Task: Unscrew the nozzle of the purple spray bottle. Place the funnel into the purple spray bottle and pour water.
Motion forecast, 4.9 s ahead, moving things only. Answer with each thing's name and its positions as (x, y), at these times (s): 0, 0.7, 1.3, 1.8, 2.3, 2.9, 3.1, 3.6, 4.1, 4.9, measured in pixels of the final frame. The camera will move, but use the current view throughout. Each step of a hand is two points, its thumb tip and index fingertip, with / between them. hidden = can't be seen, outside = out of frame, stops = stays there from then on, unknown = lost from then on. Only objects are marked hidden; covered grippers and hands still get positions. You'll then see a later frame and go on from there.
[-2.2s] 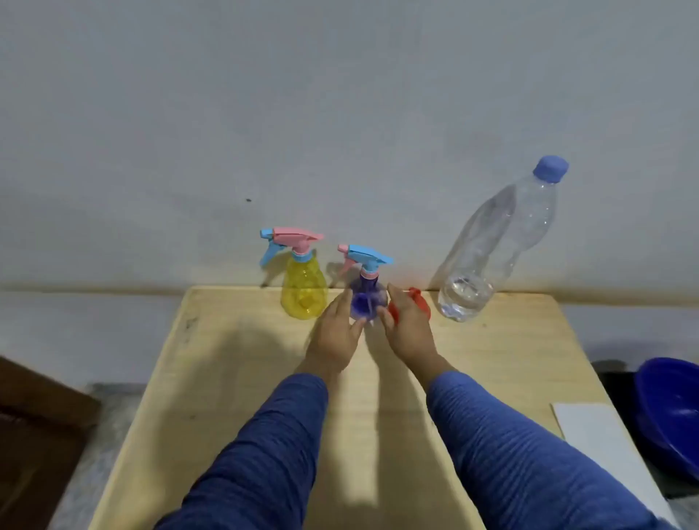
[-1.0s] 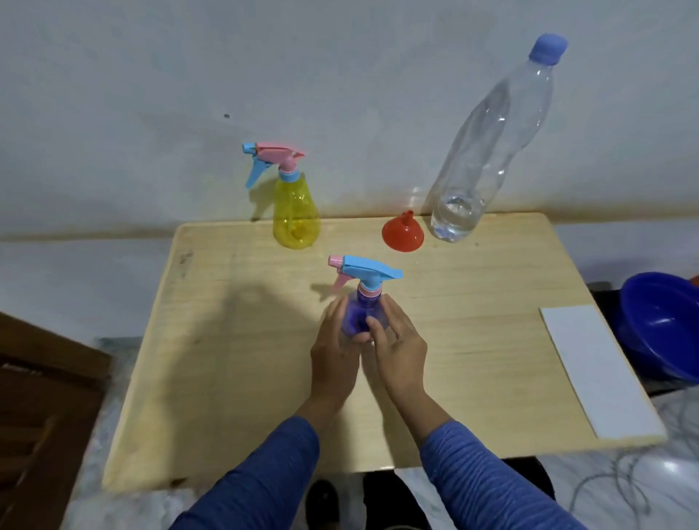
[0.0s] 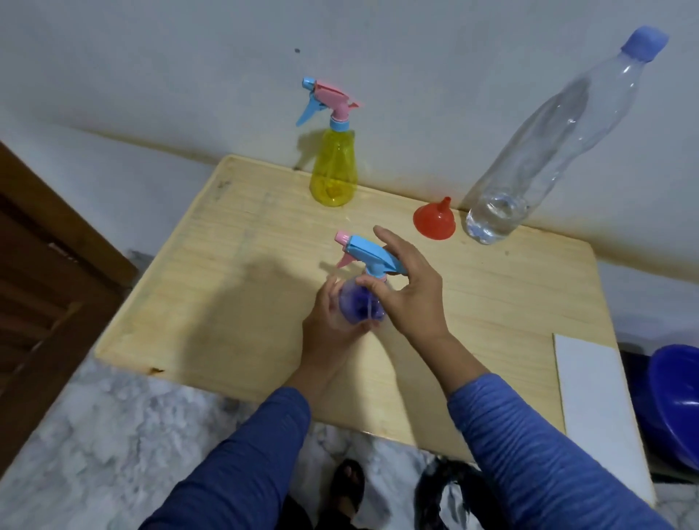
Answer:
purple spray bottle body: (362, 301) (364, 299) (364, 299) (365, 299) (366, 300) (368, 298) (369, 297) (372, 295) stops
blue spray nozzle with pink trigger: (370, 255) (373, 257) (372, 255) (369, 254) (370, 251) (409, 141) (453, 89) (421, 259) (423, 268) (423, 268)
left hand: (383, 322)/(338, 281) (377, 324)/(343, 283) (376, 324)/(341, 282) (379, 322)/(340, 280) (380, 323)/(341, 278) (376, 323)/(353, 283) (377, 322)/(355, 283) (378, 323)/(352, 284) (383, 323)/(352, 281) (380, 320)/(346, 281)
right hand: (361, 277)/(376, 229) (370, 279)/(368, 227) (368, 278)/(363, 223) (371, 277)/(366, 226) (368, 278)/(373, 209) (401, 179)/(423, 111) (445, 127)/(468, 73) (427, 280)/(429, 246) (431, 252)/(447, 230) (414, 227)/(432, 200)

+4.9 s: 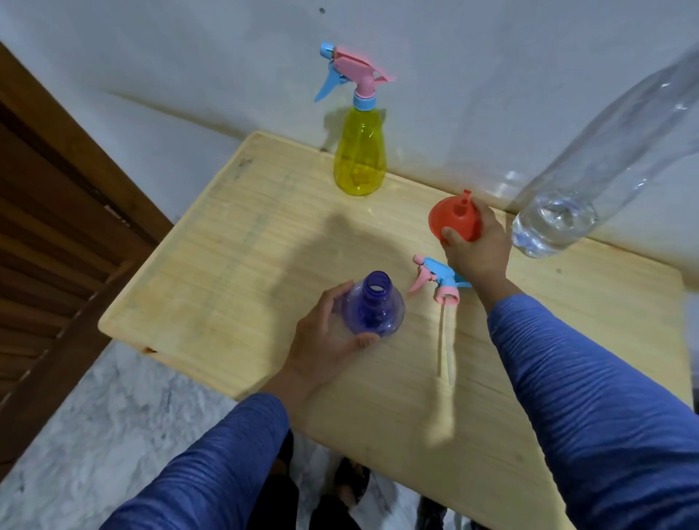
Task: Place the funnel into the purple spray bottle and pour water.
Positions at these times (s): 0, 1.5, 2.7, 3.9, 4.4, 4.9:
purple spray bottle body: (374, 305) (357, 321) (370, 322) stops
red funnel: (455, 217) (376, 258) stops
large clear plastic water bottle: (617, 153) (617, 153) (617, 153) (639, 160) (643, 196) (613, 393)
left hand: (380, 336)/(352, 284) (377, 337)/(353, 289) (318, 192)/(306, 168) outside outside outside
right hand: (442, 229)/(469, 198) (379, 297)/(371, 262) (464, 200)/(490, 176) outside outside outside

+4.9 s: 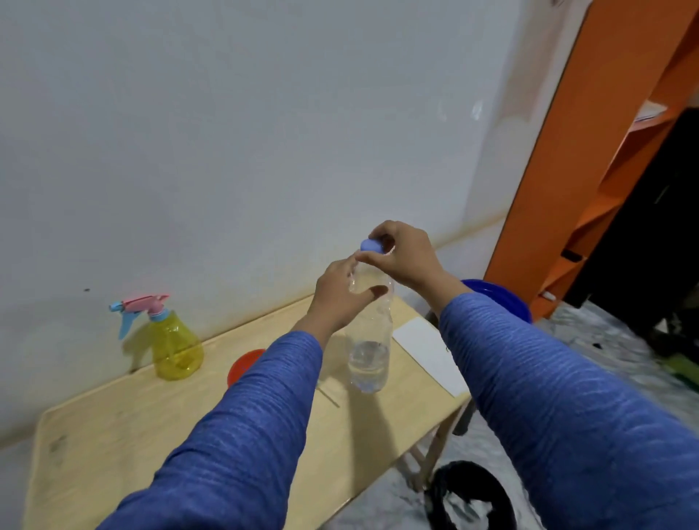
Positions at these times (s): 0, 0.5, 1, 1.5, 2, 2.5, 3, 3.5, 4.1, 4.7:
large clear plastic water bottle: (370, 325) (386, 330) (381, 326) (383, 322) (383, 320) (384, 318) (356, 324) (355, 336) (355, 330) (349, 320)
blue bottle cap: (371, 246) (400, 251) (384, 252) (399, 235) (407, 364) (407, 372) (407, 379) stops
left hand: (384, 285)/(363, 255) (402, 298)/(382, 259) (388, 295)/(366, 260) (389, 291)/(366, 258) (382, 296)/(356, 270) (382, 295)/(357, 270) (341, 339)/(314, 329) (288, 422)/(241, 433) (293, 410)/(248, 422) (292, 411)/(247, 422)
right hand: (357, 255)/(370, 241) (387, 265)/(377, 247) (381, 260)/(367, 250) (399, 245)/(392, 230) (408, 372)/(410, 342) (393, 358)/(412, 302) (340, 341)/(352, 265) (352, 363)/(305, 302) (361, 351)/(298, 312) (361, 340)/(295, 310)

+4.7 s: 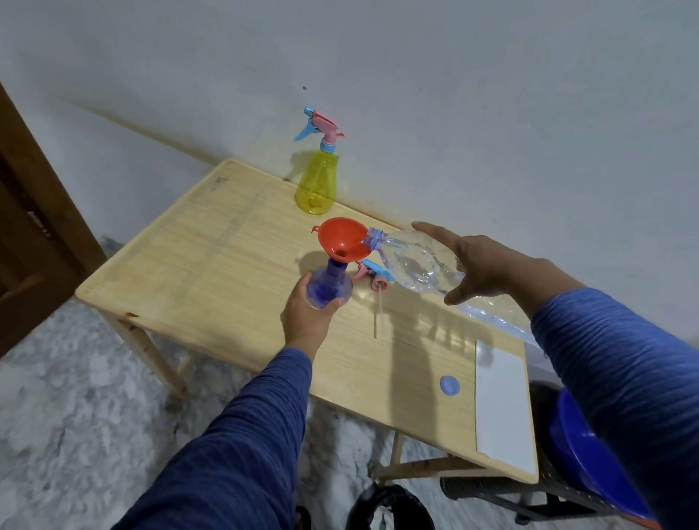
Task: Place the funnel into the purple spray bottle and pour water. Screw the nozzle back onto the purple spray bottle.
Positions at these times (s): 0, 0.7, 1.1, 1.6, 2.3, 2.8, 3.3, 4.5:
purple spray bottle body: (330, 285) (329, 285) (329, 285) (332, 285) (335, 283) (327, 279) (321, 275) (333, 265)
large clear plastic water bottle: (453, 275) (455, 272) (458, 277) (460, 282) (485, 266) (485, 276) stops
left hand: (342, 299)/(310, 272) (342, 299)/(311, 272) (343, 300)/(311, 272) (343, 300)/(311, 273) (341, 303)/(314, 275) (329, 302)/(312, 270) (328, 295)/(323, 265) (331, 296)/(330, 262)
right hand: (447, 301)/(418, 219) (447, 297)/(414, 217) (452, 301)/(420, 221) (433, 287)/(467, 205) (449, 271)/(550, 243) (469, 302)/(520, 310) (349, 270)/(360, 250) (349, 243)/(353, 234)

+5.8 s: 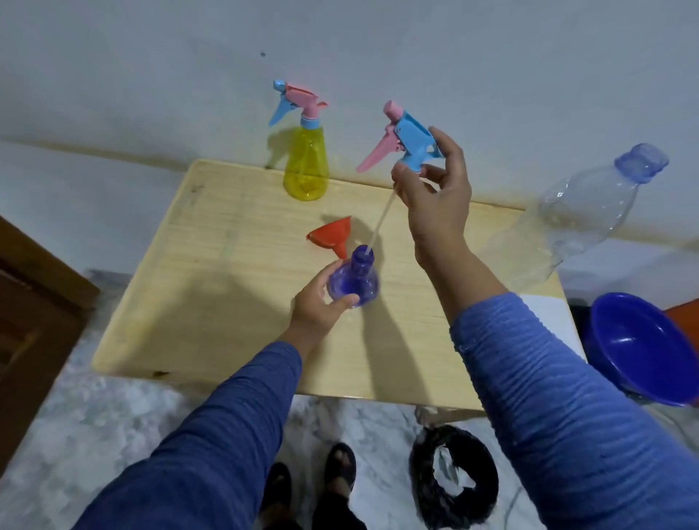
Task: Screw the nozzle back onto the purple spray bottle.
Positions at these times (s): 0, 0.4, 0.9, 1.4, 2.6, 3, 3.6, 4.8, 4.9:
blue spray nozzle with pink trigger: (412, 137) (368, 222) (359, 236) (364, 238) (369, 240) (365, 231) (359, 234) (360, 240) (361, 241)
right hand: (399, 170)/(426, 131) (367, 241)/(390, 201) (357, 253)/(358, 211) (362, 253)/(368, 211) (350, 261)/(362, 227) (374, 247)/(348, 221) (363, 254)/(336, 226) (354, 258)/(340, 210) (357, 256)/(340, 211)

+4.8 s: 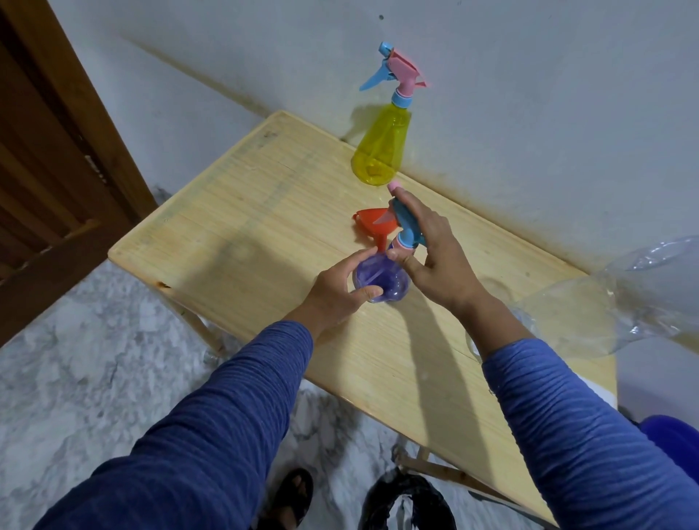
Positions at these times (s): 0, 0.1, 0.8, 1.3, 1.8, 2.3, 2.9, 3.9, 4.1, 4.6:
purple spray bottle body: (382, 276) (382, 276) (382, 277) (382, 276) (384, 276) (383, 275) (372, 317) (379, 331) (371, 322) (366, 293)
blue spray nozzle with pink trigger: (405, 222) (406, 223) (403, 220) (403, 221) (405, 221) (406, 221) (387, 220) (369, 240) (373, 228) (387, 239)
left hand: (377, 289)/(373, 249) (376, 289)/(373, 249) (375, 286)/(372, 248) (376, 287)/(373, 247) (377, 286)/(373, 247) (379, 288)/(372, 245) (273, 264)/(240, 234) stops
right hand: (391, 247)/(397, 189) (396, 246)/(396, 189) (393, 246)/(403, 189) (389, 247)/(398, 192) (396, 248)/(402, 188) (391, 250)/(424, 188) (376, 218)/(373, 194) (369, 229)/(349, 226) (374, 219)/(358, 208) (377, 243)/(382, 207)

